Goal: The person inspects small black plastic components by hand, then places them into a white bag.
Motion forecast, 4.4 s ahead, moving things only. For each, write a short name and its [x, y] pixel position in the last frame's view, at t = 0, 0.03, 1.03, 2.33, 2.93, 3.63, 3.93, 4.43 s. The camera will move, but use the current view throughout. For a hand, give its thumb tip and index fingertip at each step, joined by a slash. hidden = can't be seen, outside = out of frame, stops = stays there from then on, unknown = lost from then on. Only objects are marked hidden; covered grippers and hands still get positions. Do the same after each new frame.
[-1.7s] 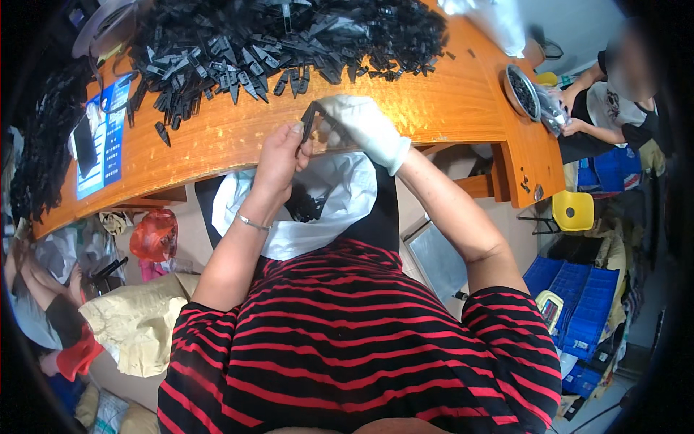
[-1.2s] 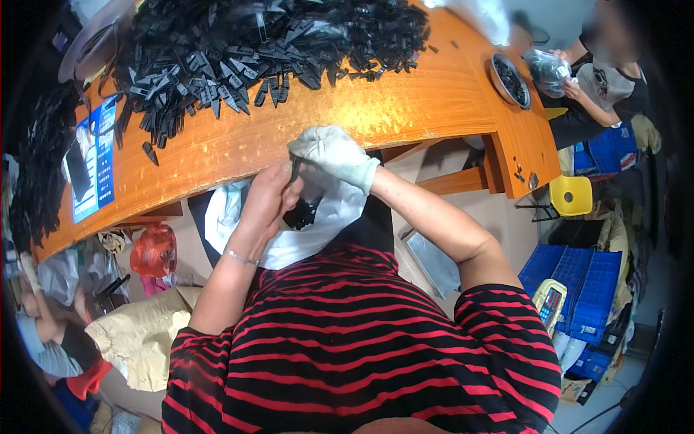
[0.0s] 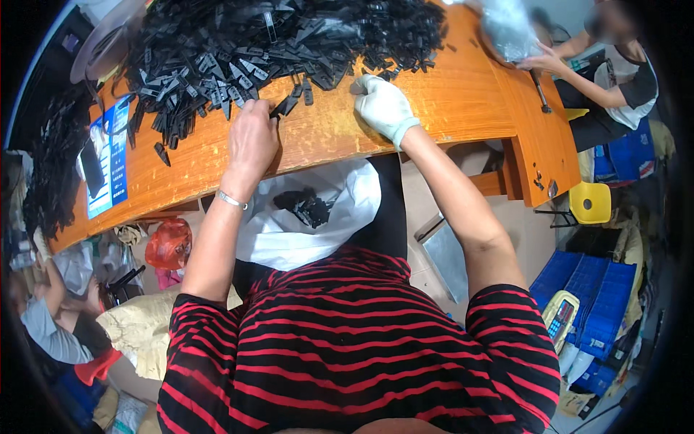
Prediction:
black plastic clip: [279, 110] [278, 110] [283, 137] hidden [296, 137] [303, 161] hidden hidden
left hand: [271, 120]/[269, 110] [273, 120]/[270, 109] [276, 124]/[293, 119] [280, 141]/[291, 142] [288, 121]/[301, 124] [293, 153]/[302, 146] [279, 188]/[277, 182] [290, 107]/[281, 99]
right hand: [361, 94]/[357, 90] [361, 96]/[356, 91] [300, 117]/[296, 111] [289, 145]/[295, 139] [301, 123]/[307, 125] [301, 136]/[301, 143] [362, 80]/[363, 81] [357, 82]/[365, 84]

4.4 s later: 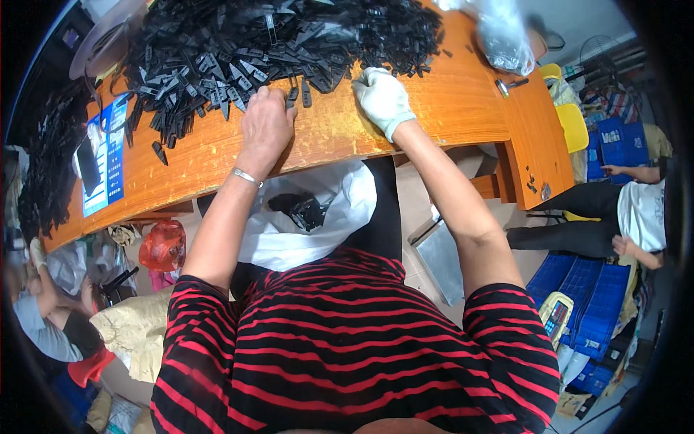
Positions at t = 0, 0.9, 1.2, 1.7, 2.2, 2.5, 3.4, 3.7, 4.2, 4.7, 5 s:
black plastic clip: [292, 98] [287, 110] [287, 125] [289, 131] [289, 122] [292, 122] [301, 123] [298, 127] [292, 167] [299, 117] [297, 121]
left hand: [289, 108]/[281, 100] [287, 116]/[289, 110] [277, 116]/[287, 116] [283, 119]/[295, 123] [287, 122]/[295, 124] [287, 128]/[296, 135] [292, 123]/[301, 132] [290, 129]/[299, 138] [285, 167]/[289, 170] [295, 112]/[299, 111] [295, 109]/[303, 112]
right hand: [356, 85]/[363, 87] [302, 114]/[306, 105] [305, 109]/[304, 106] [302, 106]/[299, 102] [297, 118]/[303, 108] [300, 137]/[308, 130] [321, 99]/[314, 113] [322, 104]/[310, 112] [313, 127]/[312, 123] [312, 118]/[318, 122] [362, 98]/[363, 103]

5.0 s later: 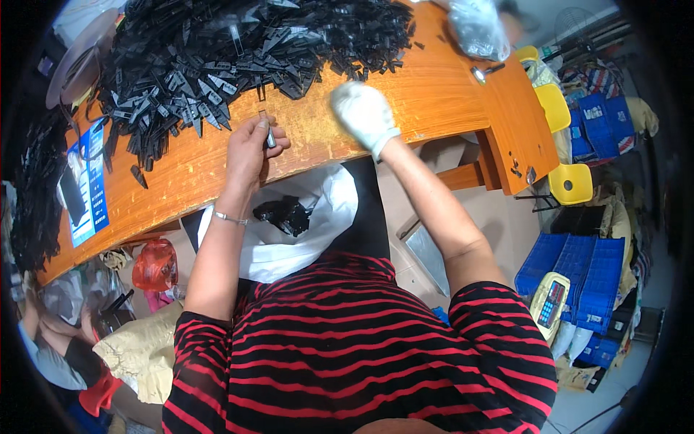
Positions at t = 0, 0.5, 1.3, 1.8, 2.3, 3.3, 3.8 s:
black plastic clip: [268, 132] [271, 135] [264, 138] [269, 136] [272, 145] [279, 164] hidden
left hand: [265, 120]/[275, 122] [271, 124]/[277, 124] [261, 125]/[273, 128] [264, 127]/[276, 128] [270, 138]/[279, 151] [274, 152]/[286, 165] [259, 118]/[258, 108]
right hand: [332, 102]/[334, 106] [347, 86]/[353, 84] [283, 115]/[277, 111] [278, 116]/[277, 110] [280, 153]/[288, 144] [274, 139]/[273, 146] [330, 73]/[344, 76]

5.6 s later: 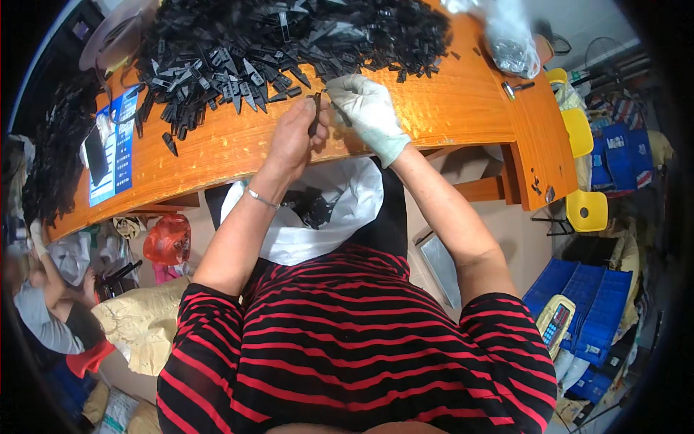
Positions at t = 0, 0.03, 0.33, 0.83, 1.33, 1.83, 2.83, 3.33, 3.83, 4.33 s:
black plastic clip: [314, 115] [315, 115] [315, 115] [317, 122] [319, 128] [321, 135] hidden hidden hidden hidden
black plastic clip: hidden hidden hidden [309, 106] [309, 106] [309, 106] [309, 113] [309, 117] [314, 126] [317, 126]
left hand: [310, 101]/[327, 105] [312, 102]/[327, 106] [313, 105]/[325, 109] [317, 115]/[322, 134] [317, 113]/[320, 133] [310, 131]/[318, 143] [300, 115]/[308, 107] [309, 121]/[312, 112] [311, 116]/[322, 119] [314, 114]/[321, 122]
right hand: [332, 93]/[329, 87] [330, 92]/[329, 86] [327, 95]/[326, 90] [327, 120]/[335, 116] [324, 124]/[333, 121] [331, 124]/[328, 133] [392, 76]/[402, 76] [401, 82]/[404, 80] [345, 100]/[347, 101] [324, 103]/[325, 102]

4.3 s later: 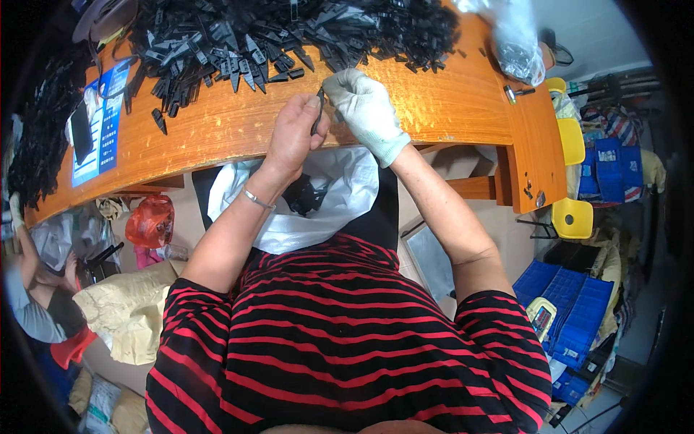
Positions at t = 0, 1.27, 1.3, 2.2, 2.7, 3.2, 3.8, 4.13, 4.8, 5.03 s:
black plastic clip: hidden hidden hidden [295, 74] [295, 94] [298, 91] [307, 103] hidden hidden hidden
left hand: [318, 99]/[325, 108] [309, 104]/[316, 119] [310, 107]/[316, 121] [297, 75]/[285, 73] [297, 102]/[287, 89] [304, 97]/[299, 86] [306, 95]/[317, 99] [303, 105]/[307, 105] [294, 115]/[299, 128] [294, 115]/[300, 130]
right hand: [330, 87]/[330, 87] [340, 87]/[330, 101] [341, 90]/[329, 106] [393, 56]/[399, 60] [390, 88]/[395, 79] [357, 92]/[355, 93] [320, 85]/[318, 82] [316, 97]/[319, 92] [304, 120]/[311, 116] [305, 123]/[312, 119]

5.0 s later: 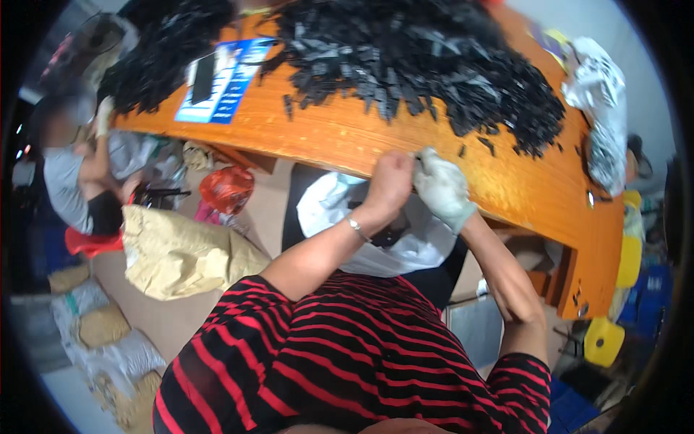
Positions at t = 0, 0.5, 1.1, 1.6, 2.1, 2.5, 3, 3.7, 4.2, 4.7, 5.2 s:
black plastic clip: hidden hidden hidden hidden hidden hidden [381, 140] [388, 138] [396, 143] [403, 148] [410, 153]
left hand: [410, 155]/[410, 171] [406, 156]/[408, 173] [394, 194]/[394, 190] [376, 111]/[378, 96] [376, 131]/[388, 122] [380, 135]/[377, 124] [382, 134]/[388, 132] [385, 128]/[398, 133] [387, 140]/[393, 144] [397, 147]/[401, 160] [400, 151]/[405, 161]
right hand: [418, 167]/[424, 165] [436, 157]/[427, 159] [431, 184]/[431, 175] [455, 155]/[465, 154] [459, 172]/[459, 166] [454, 177]/[452, 171] [411, 159]/[409, 161] [401, 123]/[399, 118] [395, 141]/[400, 139] [402, 165]/[410, 162] [440, 144]/[428, 151]

